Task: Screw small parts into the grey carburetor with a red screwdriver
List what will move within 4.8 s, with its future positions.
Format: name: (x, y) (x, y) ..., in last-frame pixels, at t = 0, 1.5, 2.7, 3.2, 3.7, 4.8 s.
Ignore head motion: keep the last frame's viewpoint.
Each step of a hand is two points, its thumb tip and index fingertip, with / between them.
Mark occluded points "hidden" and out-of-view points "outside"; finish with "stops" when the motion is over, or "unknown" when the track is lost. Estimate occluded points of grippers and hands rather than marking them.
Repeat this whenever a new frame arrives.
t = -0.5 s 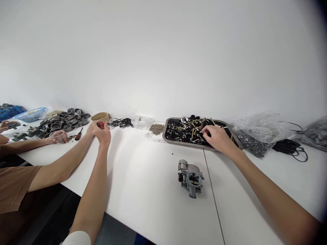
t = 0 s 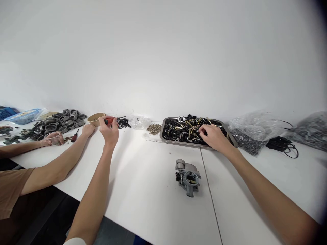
red-handled screwdriver: (112, 120) (113, 125) (138, 126) (153, 139) (150, 140) (150, 141)
left hand: (116, 118)/(110, 119) (117, 124)/(113, 123) (141, 124)/(137, 124) (154, 133)/(149, 132) (150, 135)/(145, 135) (149, 135)/(145, 136)
right hand: (201, 132)/(200, 134) (201, 131)/(200, 134) (202, 131)/(201, 134) (203, 131)/(201, 133) (206, 127)/(202, 129) (197, 127)/(199, 123)

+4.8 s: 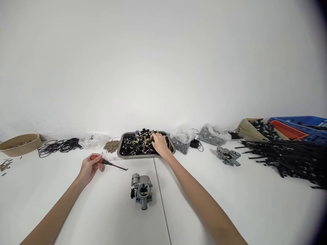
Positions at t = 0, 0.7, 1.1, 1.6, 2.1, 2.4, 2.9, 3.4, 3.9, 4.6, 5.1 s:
red-handled screwdriver: (105, 162) (105, 162) (104, 163) (105, 162) (106, 162) (105, 162) (106, 162) (106, 163) (106, 162) (105, 162) (115, 158)
small round brass disc: hidden (152, 134) (140, 143) (149, 172) (145, 184) (142, 185) (143, 188) (144, 186) (143, 189) stops
tiny brass screw: (127, 169) (127, 170) (126, 171) (127, 170) (127, 170) (127, 171) (127, 171) (127, 170) (128, 170) (126, 170) (141, 161)
left hand: (103, 156)/(99, 158) (104, 156)/(100, 157) (102, 156)/(99, 158) (104, 156)/(99, 157) (104, 156)/(100, 157) (103, 156)/(99, 158) (103, 157)/(99, 158) (104, 157)/(100, 158) (104, 156)/(100, 157) (103, 156)/(99, 157) (110, 153)/(107, 156)
right hand: (149, 140)/(150, 137) (150, 134)/(151, 135) (140, 143)/(140, 144) (149, 169)/(150, 170) (146, 183)/(147, 182) (145, 190)/(150, 193) (145, 190)/(143, 194) (146, 184)/(146, 181) (143, 187)/(142, 187) (146, 174)/(144, 173) (148, 171)/(147, 167)

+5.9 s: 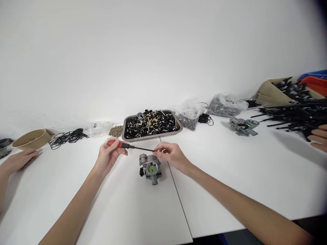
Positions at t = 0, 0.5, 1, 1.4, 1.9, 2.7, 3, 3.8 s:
red-handled screwdriver: (126, 146) (127, 147) (126, 146) (126, 146) (141, 139) (141, 144) (131, 141) (142, 143)
tiny brass screw: (155, 151) (155, 153) (156, 153) (156, 153) (157, 157) (152, 168) (149, 164) (155, 165)
left hand: (121, 140)/(119, 142) (121, 141)/(119, 142) (120, 141)/(118, 142) (124, 142)/(119, 141) (145, 139)/(142, 124) (148, 140)/(138, 124) (138, 136)/(127, 118) (149, 141)/(146, 124)
right hand: (153, 153)/(154, 153) (154, 155)/(156, 154) (155, 155)/(157, 155) (157, 154)/(159, 156) (152, 161)/(157, 161) (149, 175)/(153, 171) (149, 184)/(141, 164) (146, 179)/(139, 173)

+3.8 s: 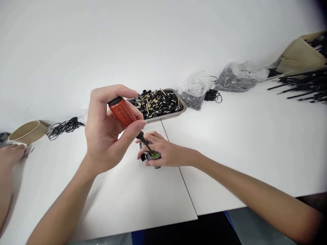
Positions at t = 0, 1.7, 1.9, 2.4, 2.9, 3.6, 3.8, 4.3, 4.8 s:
red-handled screwdriver: (134, 126) (146, 140) (146, 138) (147, 144) (138, 152) (142, 148) (143, 149) (143, 145) (141, 145)
left hand: (144, 124)/(136, 98) (155, 151)/(167, 121) (141, 142)/(160, 115) (156, 156)/(158, 122) (155, 157)/(166, 144) (151, 150)/(184, 143) (148, 153)/(168, 137) (141, 152)/(162, 134) (136, 150)/(157, 135)
right hand: (146, 165)/(139, 160) (146, 164)/(140, 160) (146, 164)/(139, 159) (160, 151)/(144, 136) (151, 150)/(145, 144) stops

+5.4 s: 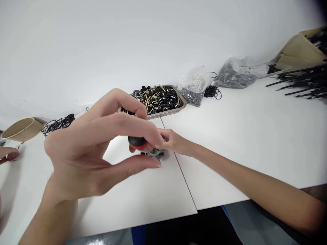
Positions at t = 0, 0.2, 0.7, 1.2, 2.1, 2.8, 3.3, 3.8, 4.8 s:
red-handled screwdriver: (143, 144) (147, 139) (144, 142) (139, 146) (137, 149) (141, 142) (141, 144) stops
left hand: (158, 158)/(170, 140) (149, 150)/(166, 125) (142, 153)/(164, 137) (152, 163)/(167, 140) (157, 157)/(166, 148) (140, 147)/(167, 139) (143, 155)/(159, 144) (148, 155)/(164, 148) unknown

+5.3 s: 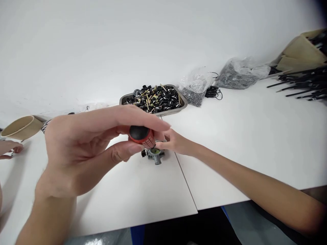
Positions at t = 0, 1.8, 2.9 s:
red-handled screwdriver: (146, 139) (155, 134) (150, 132)
left hand: (143, 141)/(165, 129) (164, 146)/(178, 115) (166, 147)/(147, 128)

